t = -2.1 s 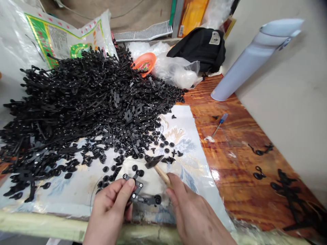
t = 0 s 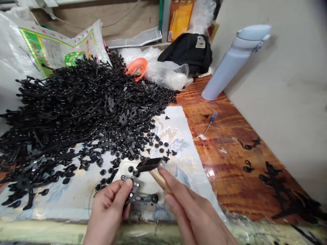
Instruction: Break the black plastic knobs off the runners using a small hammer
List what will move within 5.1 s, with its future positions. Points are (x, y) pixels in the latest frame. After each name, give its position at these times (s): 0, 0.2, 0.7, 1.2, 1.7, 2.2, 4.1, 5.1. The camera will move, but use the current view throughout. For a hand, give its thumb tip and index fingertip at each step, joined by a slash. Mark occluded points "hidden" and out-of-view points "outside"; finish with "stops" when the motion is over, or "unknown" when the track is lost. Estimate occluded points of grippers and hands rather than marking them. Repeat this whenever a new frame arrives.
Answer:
small hammer with wooden handle: (158, 178) (151, 179) (161, 173) (149, 182) (154, 172) (150, 179) (132, 159) (153, 171)
black plastic runner with knobs: (135, 192) (135, 194) (134, 193) (135, 193) (134, 193) (133, 193) hidden (121, 191)
left hand: (136, 179)/(133, 193) (133, 179)/(132, 197) (132, 180)/(128, 204) (131, 181)/(126, 203) (129, 180)/(123, 201) (130, 180)/(123, 199) unknown
right hand: (169, 195)/(156, 167) (171, 196)/(153, 167) (169, 192)/(152, 163) (169, 194)/(149, 169) (168, 191)/(149, 165) (164, 191)/(149, 171) (134, 175)/(135, 177) (158, 179)/(160, 189)

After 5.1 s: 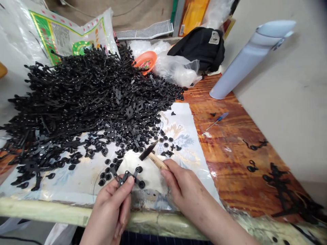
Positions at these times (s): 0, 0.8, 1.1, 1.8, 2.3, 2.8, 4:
small hammer with wooden handle: (158, 162) (159, 162) (158, 161) (161, 163) (162, 162) (162, 161) (156, 172)
left hand: (133, 174)/(119, 214) (136, 175)/(123, 212) (137, 175)/(124, 212) (135, 175)/(124, 211) (136, 176)/(124, 205) (137, 176)/(125, 205) (134, 174)/(125, 192)
right hand: (163, 170)/(164, 179) (165, 172)/(158, 173) (164, 171)/(159, 175) (169, 174)/(158, 170) (168, 173)/(155, 161) (169, 173)/(157, 162) (170, 188)/(154, 163)

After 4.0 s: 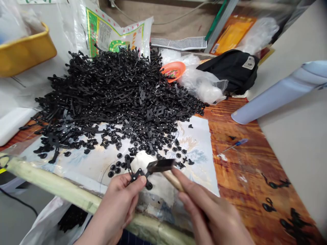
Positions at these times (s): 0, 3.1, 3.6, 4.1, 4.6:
small hammer with wooden handle: (172, 178) (213, 164) stops
black plastic runner with knobs: hidden (151, 137) (125, 172) (121, 180) (117, 180)
right hand: (184, 199)/(173, 169) (162, 147)/(160, 138) (171, 141)/(172, 137) (153, 161)/(146, 162) (164, 165)/(157, 162)

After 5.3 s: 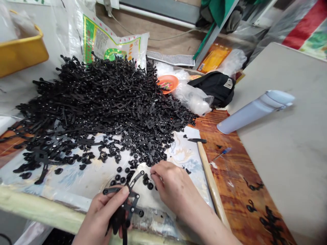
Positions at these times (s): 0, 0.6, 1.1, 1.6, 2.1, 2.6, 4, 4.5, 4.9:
small hammer with wooden handle: (207, 174) (207, 174) (207, 174) (207, 174) (207, 174) (207, 174) (206, 186) (188, 200) (182, 199)
black plastic runner with knobs: (127, 203) (124, 204) (131, 208) (143, 185) (154, 182) hidden (152, 218) (154, 217) (154, 221)
left hand: (132, 186)/(130, 196) (129, 186)/(125, 190) (135, 192)/(134, 206) (135, 180)/(137, 175) (134, 174)/(132, 162) unknown
right hand: (156, 174)/(151, 180) (150, 168)/(149, 178) (150, 169)/(148, 174) (158, 192)/(161, 195) (162, 202)/(164, 205) (200, 182)/(198, 179) (212, 201)/(208, 216) (206, 226)/(192, 191) (206, 227)/(192, 193)

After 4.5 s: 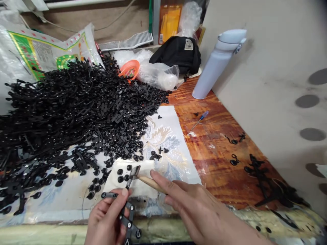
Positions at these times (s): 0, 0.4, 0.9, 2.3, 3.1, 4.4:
small hammer with wooden handle: (150, 182) (147, 183) (155, 168) (164, 169) (145, 183) (173, 156)
black plastic runner with knobs: (126, 209) (122, 214) (124, 209) (127, 208) (125, 211) (121, 204)
left hand: (133, 189)/(125, 194) (130, 186)/(126, 197) (125, 185)/(125, 195) (130, 186)/(125, 196) (132, 186)/(124, 199) (127, 184)/(124, 196)
right hand: (174, 200)/(152, 173) (177, 200)/(153, 174) (173, 186)/(157, 161) (181, 187)/(166, 163) (182, 199)/(152, 172) (182, 171)/(170, 151)

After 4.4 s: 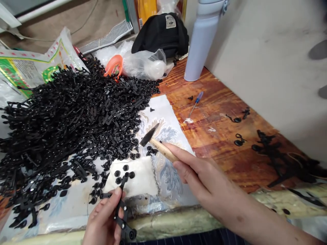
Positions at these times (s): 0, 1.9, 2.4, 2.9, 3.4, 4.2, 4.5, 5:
small hammer with wooden handle: (162, 150) (158, 186) (141, 181) (149, 173) (145, 177) (140, 182) (153, 156) (158, 162)
black plastic runner with knobs: (120, 206) (122, 214) (120, 216) (119, 216) (119, 214) (122, 213) (116, 211) (115, 215)
left hand: (122, 186)/(123, 197) (124, 188)/(121, 206) (121, 189)/(120, 209) (120, 187)/(119, 205) (121, 187)/(116, 209) (124, 187)/(120, 205) (120, 188)/(114, 208) (120, 190)/(121, 198)
right hand: (175, 165)/(161, 145) (176, 192)/(145, 169) (173, 189)/(142, 172) (167, 189)/(140, 169) unknown

